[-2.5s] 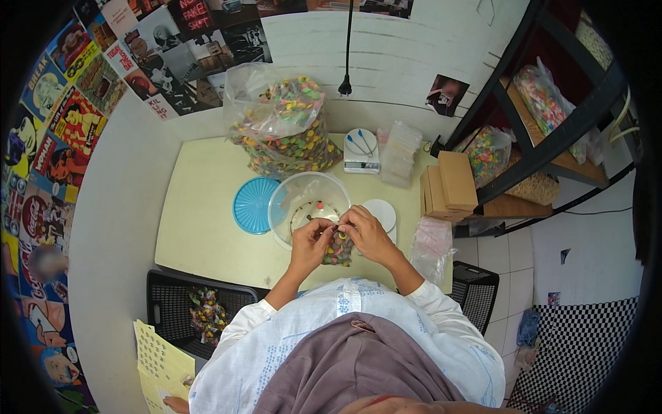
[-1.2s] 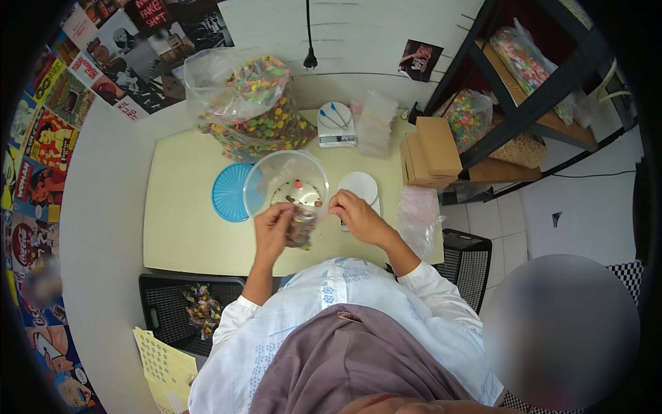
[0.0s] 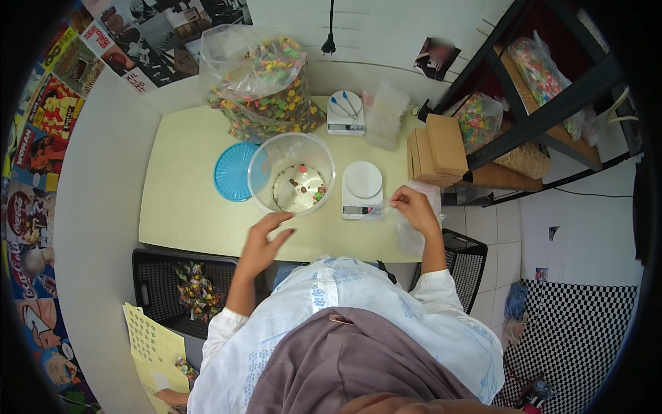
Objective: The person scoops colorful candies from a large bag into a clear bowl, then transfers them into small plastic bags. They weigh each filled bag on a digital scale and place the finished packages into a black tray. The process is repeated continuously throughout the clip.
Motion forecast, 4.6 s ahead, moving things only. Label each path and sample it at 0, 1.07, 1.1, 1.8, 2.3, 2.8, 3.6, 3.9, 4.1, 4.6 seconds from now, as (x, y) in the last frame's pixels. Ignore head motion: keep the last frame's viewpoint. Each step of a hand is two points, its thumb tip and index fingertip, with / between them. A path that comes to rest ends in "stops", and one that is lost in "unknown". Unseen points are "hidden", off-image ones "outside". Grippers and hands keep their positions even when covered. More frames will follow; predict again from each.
small clear plastic bag: (398, 210) (324, 197) (324, 198) (291, 191) (298, 192) (281, 211) (232, 216) (232, 180) (226, 163) (229, 119)
translucent plastic scoop: (287, 195) (287, 195) (287, 195) hidden hidden hidden (284, 184) (290, 139) (305, 76) (241, 66)
left hand: (292, 233)/(291, 216) (335, 197)/(331, 196) (335, 197)/(331, 196) (311, 200)/(299, 176) (316, 203)/(303, 181) (304, 217)/(287, 201) (247, 209)/(232, 207) (246, 174)/(231, 172) (238, 158)/(225, 156) (236, 114)/(226, 112)
right hand: (392, 206)/(394, 202) (341, 203)/(343, 195) (341, 204)/(343, 197) (320, 207)/(319, 178) (326, 206)/(316, 185) (318, 186)/(305, 182) (302, 174)/(302, 170) (327, 129)/(326, 125) (344, 79)/(341, 75) (278, 59)/(272, 50)

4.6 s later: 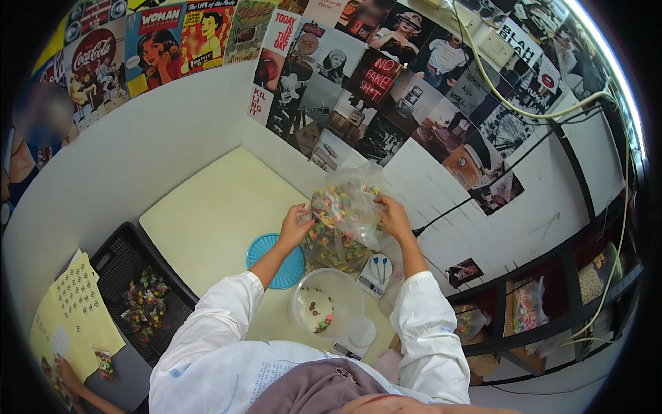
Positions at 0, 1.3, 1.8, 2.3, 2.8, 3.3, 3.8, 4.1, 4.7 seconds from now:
small clear plastic bag: (305, 218) (328, 218) (314, 229) (339, 273) (338, 296) (336, 295) (334, 294) (333, 296) (331, 302)
translucent plastic scoop: (361, 202) (349, 204) (364, 209) (398, 238) (357, 297) (354, 297) (362, 298) (364, 296) (356, 303)
left hand: (315, 221)/(307, 211) (334, 220)/(326, 207) (324, 237)/(312, 220) (351, 285)/(341, 262) (344, 305)/(341, 284) (338, 306)/(336, 284) (339, 307)/(337, 285) (338, 305)/(341, 284) (340, 308)/(342, 283)
right hand: (377, 211)/(377, 200) (358, 197)/(353, 196) (381, 207)/(376, 203) (422, 248)/(417, 241) (379, 300)/(376, 291) (367, 297)/(369, 289) (376, 304)/(378, 297) (375, 311)/(375, 304) (370, 318)/(368, 312)

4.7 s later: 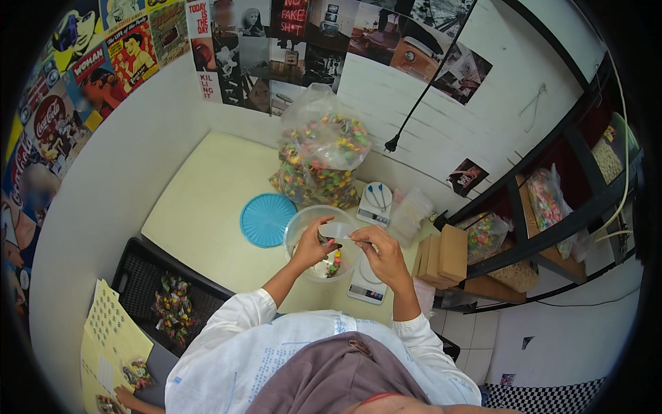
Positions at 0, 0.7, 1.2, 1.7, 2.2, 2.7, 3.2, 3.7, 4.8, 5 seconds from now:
left hand: (338, 246)/(332, 218) (334, 243)/(323, 219) (335, 245)/(330, 222) (341, 246)/(334, 214) (326, 246)/(331, 233) (325, 245)/(329, 240) (326, 244)/(322, 237) (325, 257)/(316, 227) (331, 243)/(319, 224) (332, 244)/(318, 225)
right hand: (361, 244)/(355, 238) (362, 234)/(359, 228) (336, 252)/(336, 244) (349, 246)/(350, 244) (338, 259)/(339, 255) (343, 257)/(345, 254) (349, 254)/(349, 252) (339, 257)/(339, 255) (322, 261)/(319, 259) (318, 259)/(315, 256)

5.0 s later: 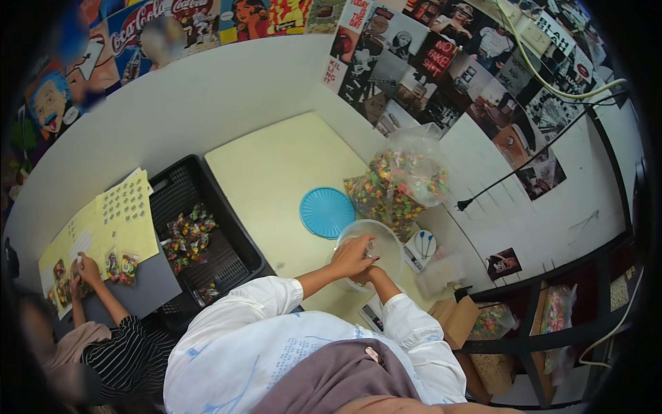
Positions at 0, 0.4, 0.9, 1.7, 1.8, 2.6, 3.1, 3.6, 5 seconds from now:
small clear plastic bag: (369, 249) (371, 250) (372, 253) (362, 211) (362, 201) (370, 187) (373, 191) (376, 191) (372, 257)
translucent plastic scoop: hidden hidden hidden (424, 235) (448, 210) (409, 174) (405, 181) (415, 169) (393, 253)
left hand: (376, 260)/(373, 238) (376, 262)/(374, 240) (373, 263)/(374, 241) (371, 220)/(367, 203) (370, 208)/(365, 193) (379, 195)/(377, 181) (378, 199)/(378, 182) (378, 201)/(377, 183) (374, 266)/(375, 247)
right hand: (348, 269)/(346, 266) (345, 270)/(343, 266) (343, 269)/(341, 263) (439, 248)/(442, 240) (456, 228)/(459, 221) (416, 170)/(414, 165) (413, 172)/(412, 171) (431, 169)/(426, 166) (421, 253)/(416, 252)

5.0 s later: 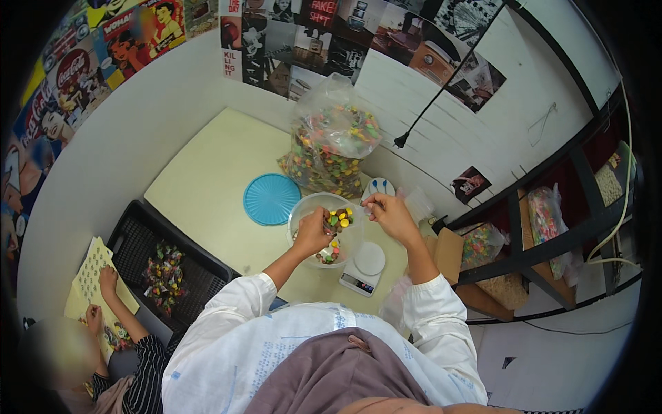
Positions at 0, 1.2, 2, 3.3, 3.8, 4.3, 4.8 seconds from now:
small clear plastic bag: (328, 227) (322, 234) (328, 232) (329, 242) (330, 246) (335, 254) (337, 247)
translucent plastic scoop: (342, 217) (333, 235) hidden hidden hidden hidden hidden
left hand: (333, 235)/(327, 216) (324, 246)/(316, 206) (334, 245)/(330, 227) (336, 247)/(335, 229) (331, 236)/(333, 223) (337, 253)/(341, 246) (333, 244)/(335, 241)
right hand: (371, 207)/(367, 207) (342, 241)/(342, 236) (345, 236)/(345, 232) (344, 233)/(345, 231) (360, 233)/(361, 230) (389, 257)/(389, 255) (387, 260)/(386, 258)

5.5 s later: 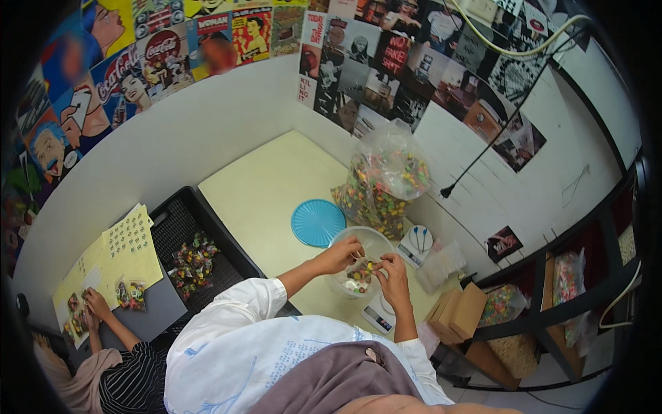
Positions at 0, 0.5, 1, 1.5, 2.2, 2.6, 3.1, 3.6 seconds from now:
small clear plastic bag: (363, 270) (380, 260) (364, 278) (399, 270) (394, 303) (395, 304) (393, 303) (406, 254)
left hand: (350, 262)/(361, 256) (353, 259)/(365, 243) (354, 261)/(364, 245) (347, 260)/(359, 249) (346, 259)/(357, 252) (345, 260)/(356, 253) (348, 270)/(357, 261) (347, 273)/(354, 264)
right hand: (376, 274)/(378, 269) (381, 270)/(383, 268) (377, 277)/(377, 276) (416, 274)/(417, 274) (409, 306)/(411, 306) (412, 308)/(413, 308) (406, 306)/(407, 308) (410, 276)/(413, 274)

